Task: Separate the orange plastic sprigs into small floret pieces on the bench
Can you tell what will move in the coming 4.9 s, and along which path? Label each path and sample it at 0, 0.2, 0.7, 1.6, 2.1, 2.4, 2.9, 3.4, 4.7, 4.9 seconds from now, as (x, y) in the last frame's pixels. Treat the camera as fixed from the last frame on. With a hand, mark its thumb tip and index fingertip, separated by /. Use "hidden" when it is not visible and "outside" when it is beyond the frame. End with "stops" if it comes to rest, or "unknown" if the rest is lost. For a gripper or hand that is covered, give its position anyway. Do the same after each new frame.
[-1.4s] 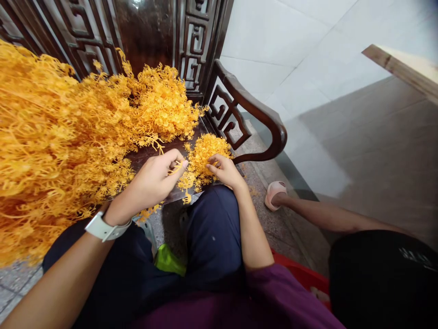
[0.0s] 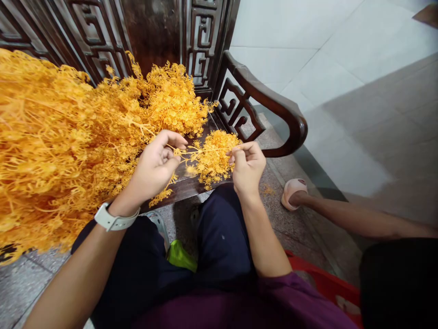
orange plastic sprig: (177, 163) (182, 160) (191, 171) (184, 173) (189, 185) (194, 180) (197, 158) (174, 170) (191, 191) (191, 192)
left hand: (183, 159)/(185, 146) (189, 161)/(191, 154) (191, 150)/(186, 170) (195, 170)/(184, 183) (199, 185)/(190, 170) (206, 176)/(210, 157) (203, 162)/(202, 168) (175, 172)/(170, 157) (204, 160)/(197, 174) (205, 164)/(199, 179)
right hand: (235, 147)/(236, 152) (240, 146)/(241, 151) (219, 150)/(219, 157) (198, 173)/(202, 152) (208, 158)/(209, 159) (207, 157)/(206, 158) (207, 159)/(206, 160) (210, 156)/(209, 157) (209, 171)/(209, 168) (225, 157)/(210, 167)

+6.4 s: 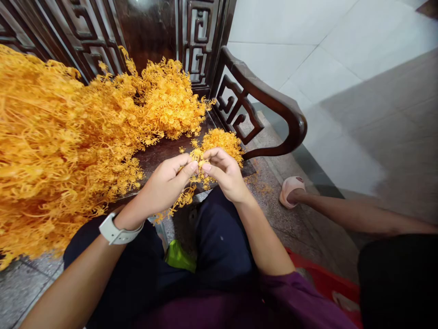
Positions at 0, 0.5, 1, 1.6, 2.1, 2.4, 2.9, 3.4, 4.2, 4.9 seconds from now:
orange plastic sprig: (188, 187) (190, 180) (190, 184) (187, 205) (180, 202) (173, 204) (178, 198) (182, 203) (181, 212) (167, 185)
left hand: (199, 164)/(194, 178) (198, 164)/(189, 178) (196, 167)/(188, 183) (199, 175)/(188, 188) (192, 167)/(182, 180) (198, 167)/(195, 174) (204, 170)/(199, 181) (209, 177)/(201, 193) (206, 204)/(187, 214) (178, 156)/(178, 151)
right hand: (201, 165)/(204, 160) (200, 163)/(203, 169) (199, 166)/(202, 171) (234, 143)/(235, 148) (223, 152)/(224, 154) (220, 151)/(218, 153) (204, 160)/(205, 164) (209, 170)/(210, 174) (211, 188)/(212, 196) (226, 157)/(219, 160)

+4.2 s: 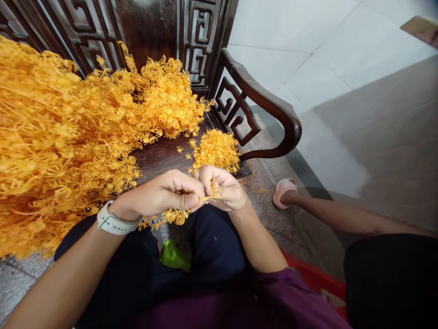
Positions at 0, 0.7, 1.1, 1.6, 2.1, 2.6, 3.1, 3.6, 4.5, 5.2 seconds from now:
orange plastic sprig: (181, 210) (166, 184) (175, 185) (176, 184) (176, 183) (192, 182) (174, 185) (175, 183) (190, 188) (234, 207)
left hand: (206, 203)/(186, 213) (178, 155)/(177, 150) (192, 159)/(187, 155) (191, 161)/(184, 157) (196, 163)/(184, 164) (198, 172)/(193, 181) (184, 157)/(174, 176) (181, 157)/(171, 181) (185, 160)/(177, 184) (197, 150)/(201, 148)
right hand: (211, 188)/(211, 196) (224, 158)/(217, 160) (221, 189)/(217, 192) (218, 174)/(216, 176) (213, 164)/(214, 164) (189, 163)/(190, 158) (191, 156)/(189, 160) (185, 165)/(185, 165) (184, 170)/(185, 169) (291, 162)/(280, 184)

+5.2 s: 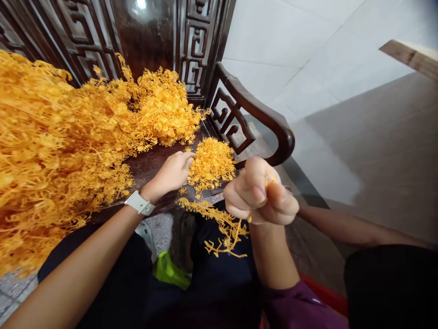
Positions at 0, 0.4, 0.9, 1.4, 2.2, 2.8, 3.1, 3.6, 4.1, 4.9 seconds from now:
orange plastic sprig: (226, 227) (244, 202) (245, 196) (229, 172) (176, 122) (193, 159) (177, 176) (160, 207) (173, 192) (187, 204)
left hand: (192, 159)/(197, 157) (194, 164)/(197, 166) (219, 168)/(214, 183) (216, 172)/(217, 180) (165, 137)/(162, 143) (185, 153)/(178, 162) (186, 147)/(188, 156) (173, 170)/(183, 175) (196, 178)/(184, 190) (199, 193)/(195, 203)
right hand: (284, 181)/(274, 203) (274, 148)/(261, 164) (288, 128)/(257, 153) (286, 135)/(265, 132) (214, 148)/(204, 148) (205, 162)/(209, 155) (180, 198)/(176, 188) (206, 161)/(198, 155) (200, 159)/(201, 164) (208, 150)/(212, 157)

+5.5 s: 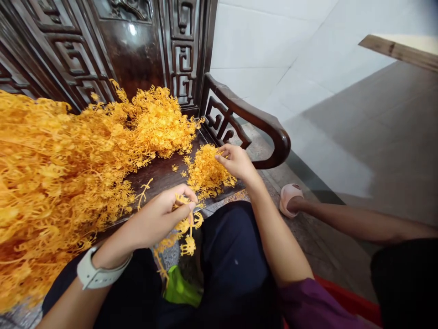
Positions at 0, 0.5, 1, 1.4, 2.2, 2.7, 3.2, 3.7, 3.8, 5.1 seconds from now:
orange plastic sprig: (175, 230) (168, 222) (177, 210) (136, 203) (178, 217) (180, 194) (173, 210) (154, 205) (141, 201) (162, 210)
left hand: (197, 203)/(195, 206) (191, 196)/(193, 205) (191, 190)/(187, 191) (182, 191)/(181, 196) (189, 182)/(186, 183) (187, 182)/(183, 177) (193, 192)/(195, 196) (188, 187)/(196, 177) (184, 189)/(195, 176) (177, 182)/(182, 181)
right hand: (216, 155)/(216, 152) (217, 148)/(216, 151) (184, 180)/(189, 183) (196, 161)/(201, 169) (213, 157)/(215, 154) (187, 182)/(192, 178) (190, 174)/(196, 178) (197, 162)/(200, 171) (198, 159)/(202, 168) (210, 165)/(212, 163)

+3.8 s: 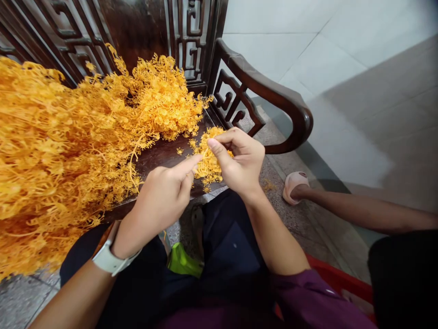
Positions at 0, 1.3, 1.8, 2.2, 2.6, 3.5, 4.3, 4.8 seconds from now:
orange plastic sprig: (147, 183) (169, 192) (172, 181) (168, 182) (170, 188) (172, 196) (174, 191) (175, 183)
left hand: (193, 171)/(203, 158) (186, 164)/(190, 163) (179, 157)/(185, 159) (190, 169)/(197, 162) (194, 194)/(211, 186) (179, 156)/(179, 174) (183, 158)/(181, 183) (180, 160)/(177, 185)
right hand: (210, 138)/(212, 149) (219, 148)/(221, 146) (206, 154)/(203, 173) (202, 151)/(208, 163) (237, 125)/(240, 138) (214, 149)/(216, 149) (189, 161)/(194, 170) (191, 157)/(198, 173)

